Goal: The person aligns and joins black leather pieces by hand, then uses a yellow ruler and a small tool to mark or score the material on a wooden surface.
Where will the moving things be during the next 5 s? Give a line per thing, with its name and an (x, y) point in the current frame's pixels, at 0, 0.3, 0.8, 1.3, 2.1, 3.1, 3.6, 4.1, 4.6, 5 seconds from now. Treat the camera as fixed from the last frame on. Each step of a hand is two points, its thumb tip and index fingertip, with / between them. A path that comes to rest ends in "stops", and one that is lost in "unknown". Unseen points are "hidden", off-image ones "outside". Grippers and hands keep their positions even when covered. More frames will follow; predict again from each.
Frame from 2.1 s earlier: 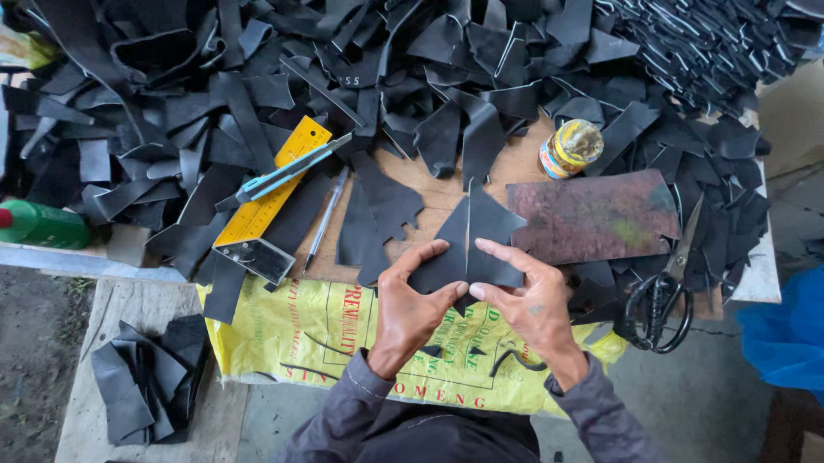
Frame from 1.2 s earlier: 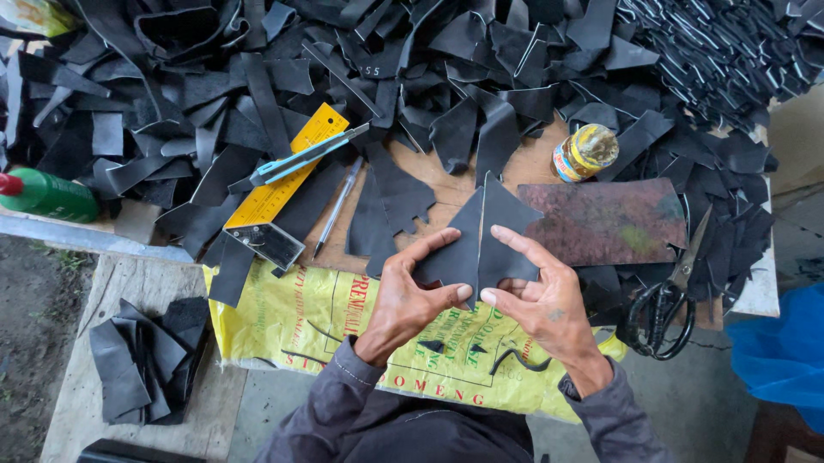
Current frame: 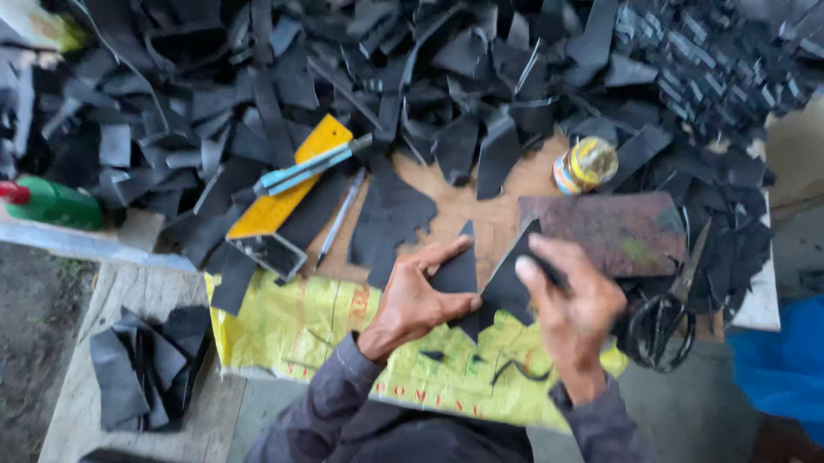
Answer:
black triangular leather piece: (458, 268) (451, 267) (449, 265) (449, 269) (450, 274) (447, 277) (443, 275) (442, 277) (443, 290) (443, 296)
black notched leather piece: (515, 277) (503, 258) (502, 250) (501, 249) (500, 247) (495, 251) (488, 252) (485, 258) (484, 262) (481, 269)
left hand: (479, 301)/(468, 238) (470, 295)/(461, 230) (462, 290)/(457, 227) (460, 294)/(457, 234) (465, 302)/(460, 237) (455, 290)/(468, 247) (452, 292)/(459, 244) (447, 289)/(453, 249) stops
right hand: (527, 262)/(537, 242) (487, 304)/(483, 276) (480, 310)/(479, 263) (478, 312)/(478, 267) (487, 295)/(485, 262) (478, 301)/(483, 265) (467, 296)/(473, 263) stops

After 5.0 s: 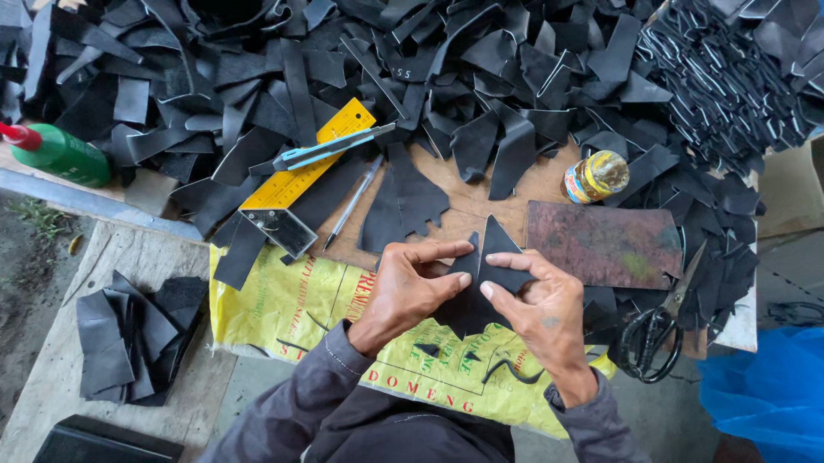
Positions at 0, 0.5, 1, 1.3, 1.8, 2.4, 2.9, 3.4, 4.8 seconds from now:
black triangular leather piece: (460, 288) (458, 294) (457, 296) (454, 303) (453, 307) (452, 313) (448, 316) stops
black notched leather piece: (501, 265) (497, 272) (495, 276) (492, 282) (487, 291) (482, 298) (479, 304) (478, 305) (485, 306)
left hand: (467, 280)/(472, 248) (466, 279)/(473, 246) (464, 279)/(466, 252) (462, 279)/(466, 253) (459, 280)/(462, 254) (457, 278)/(455, 252) (457, 274)/(450, 261) (458, 275)/(451, 261) (460, 288)/(451, 271)
right hand: (487, 289)/(490, 261) (481, 286)/(488, 259) (483, 284)/(487, 260) (479, 286)/(482, 265) (476, 285)/(480, 261) (477, 286)/(476, 265) (474, 286)/(475, 265) (474, 288)/(476, 266) (488, 272)/(506, 246)

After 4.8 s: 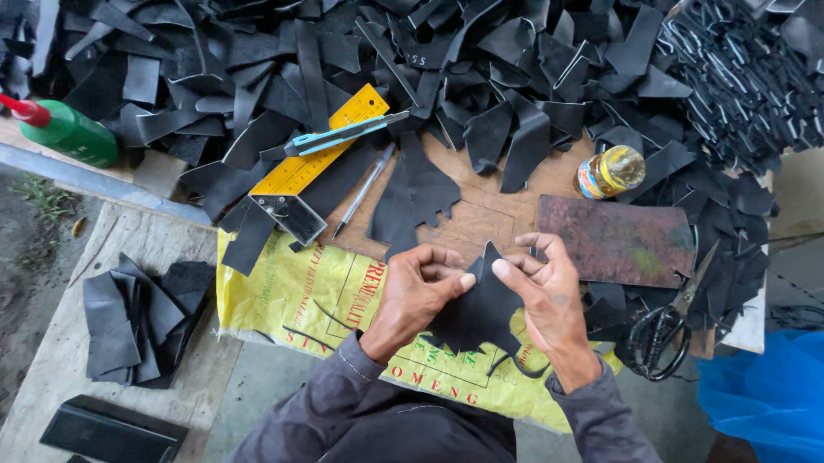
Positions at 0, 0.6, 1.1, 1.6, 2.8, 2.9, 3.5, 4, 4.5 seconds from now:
black triangular leather piece: (457, 313) (459, 322) (489, 273) (503, 228) stops
black notched leather piece: (493, 298) (490, 302) (520, 260) (529, 230) stops
long black leather piece: (528, 147) (528, 147) (528, 147) (528, 147) (528, 147) (528, 147) (528, 147) (527, 157) (565, 207)
left hand: (469, 279)/(460, 262) (468, 281)/(455, 271) (478, 266)/(466, 239) (466, 252)/(454, 240) (477, 249)/(470, 232) (471, 256)/(468, 238) (471, 259)/(469, 238) (507, 146)/(508, 124) (484, 159)/(490, 130)
right hand: (499, 264)/(518, 238) (481, 286)/(503, 253) (511, 234)/(533, 190) (569, 268)/(571, 251) (548, 148)/(563, 124) (550, 145)/(573, 108) (563, 142)/(580, 113) (547, 126)/(559, 119) (593, 192)/(591, 164)

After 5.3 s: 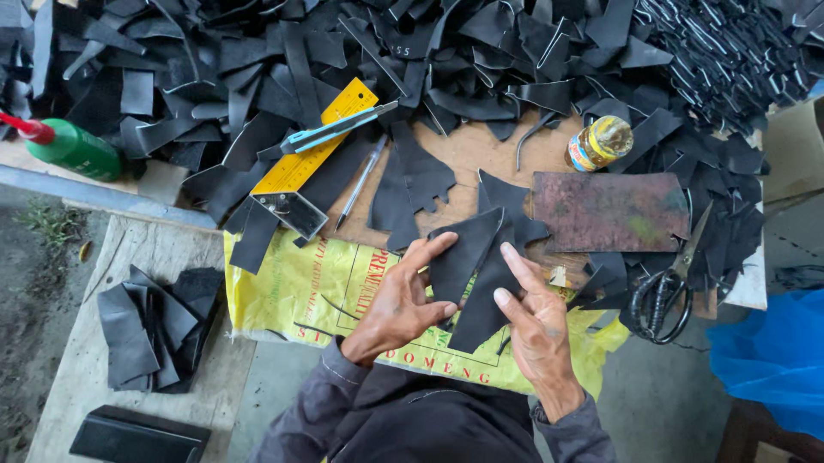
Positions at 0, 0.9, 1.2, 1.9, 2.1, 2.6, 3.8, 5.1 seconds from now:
black triangular leather piece: (487, 199) (487, 199) (487, 199) (487, 199) (487, 199) (487, 199) (487, 199) (607, 222)
black notched leather piece: (512, 208) (512, 208) (512, 208) (512, 208) (512, 208) (512, 208) (512, 208) (628, 223)
wide black leather piece: (458, 255) (463, 260) (463, 258) (468, 268) (470, 271) (463, 279) (465, 255) (483, 202)
long black leather piece: (491, 291) (485, 298) (486, 295) (511, 275) (519, 270) (525, 264) (488, 291) (503, 233)
left hand: (456, 315)/(456, 236) (439, 325)/(461, 237) (438, 324)/(458, 237) (451, 333)/(466, 246) (455, 337)/(473, 252) (460, 335)/(466, 250) (451, 319)/(465, 233) (483, 243)/(491, 171)
right hand: (495, 296)/(503, 249) (484, 316)/(508, 253) (491, 312)/(514, 248) (512, 289)/(533, 227) (522, 283)/(543, 218) (531, 281)/(547, 216) (489, 309)/(509, 247) (627, 249)/(665, 216)

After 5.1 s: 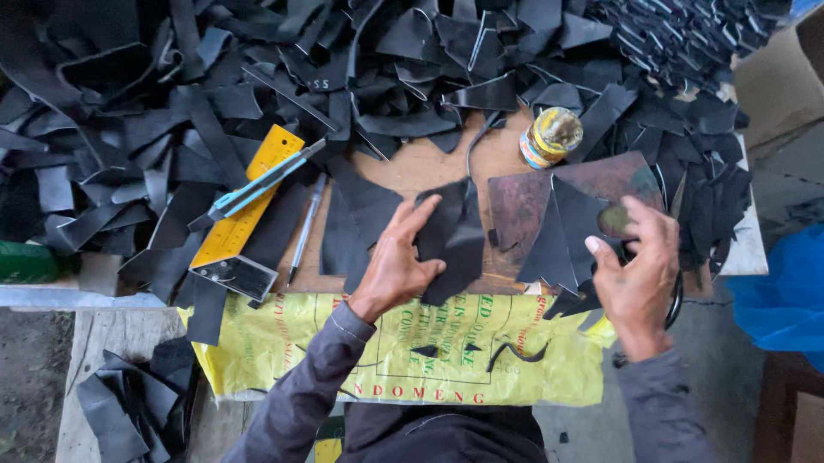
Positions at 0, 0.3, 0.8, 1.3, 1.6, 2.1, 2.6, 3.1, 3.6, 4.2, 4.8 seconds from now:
black triangular leather piece: (546, 244) (571, 231) stops
black notched leather piece: (578, 231) (605, 226) stops
wide black leather piece: (439, 221) (443, 214) (448, 213) (452, 212) (455, 202) (453, 206) (450, 211) (452, 209) (451, 209) (453, 210) (450, 233)
long black leather piece: (461, 255) (465, 247) (471, 245) (465, 258) (464, 252) (461, 254) (465, 253) (465, 247) (464, 249) (473, 247) (472, 271)
left hand: (440, 270)/(433, 194) (447, 263)/(442, 188) (449, 259)/(443, 189) (450, 253)/(444, 192) (444, 235)/(457, 195) (431, 251)/(461, 195) (425, 252)/(443, 190) (432, 266)/(436, 192) (432, 268)/(436, 194) (433, 257)/(441, 220) (443, 294)/(438, 266)
right hand: (594, 246)/(625, 207) (500, 256)/(495, 238) (514, 232)/(512, 214) (476, 245)/(477, 221) (467, 263)/(477, 220) (465, 263)/(477, 220) (464, 263)/(477, 220) (467, 265)/(479, 221) (467, 265)/(478, 223) (472, 255)/(483, 218) (479, 269)/(482, 248)

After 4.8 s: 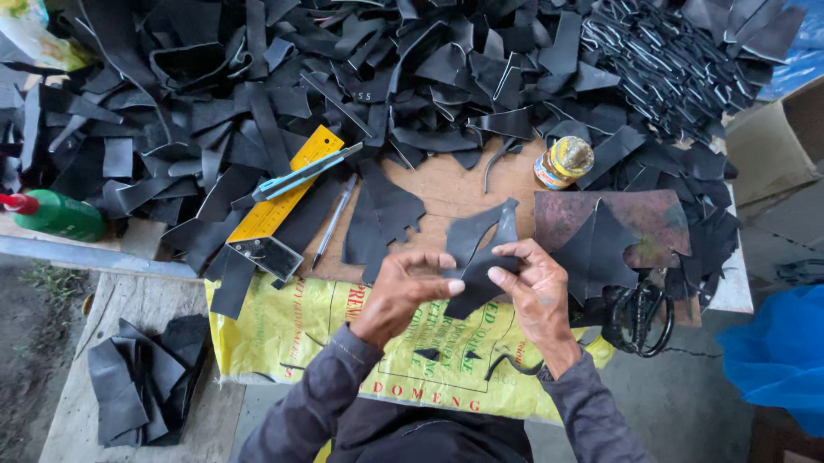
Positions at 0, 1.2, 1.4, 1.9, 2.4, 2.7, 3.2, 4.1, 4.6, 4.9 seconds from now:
wide black leather piece: (469, 235) (426, 223) (430, 214) (417, 215) (427, 218) (431, 223) stops
long black leather piece: (485, 273) (466, 285) (469, 274) (481, 277) (478, 278) stops
left hand: (458, 290)/(455, 265) (449, 292)/(437, 237) (451, 288)/(441, 233) (451, 282)/(431, 230) (437, 289)/(432, 234) (436, 294)/(436, 238) (441, 296)/(438, 241) (439, 298)/(436, 245) (434, 288)/(433, 252) (436, 292)/(435, 255)
right hand: (492, 271)/(496, 252) (482, 273)/(486, 256) (479, 282)/(488, 260) (459, 285)/(469, 249) (455, 295)/(463, 253) (456, 301)/(461, 256) (456, 302)/(461, 258) (456, 300)/(458, 260) stops

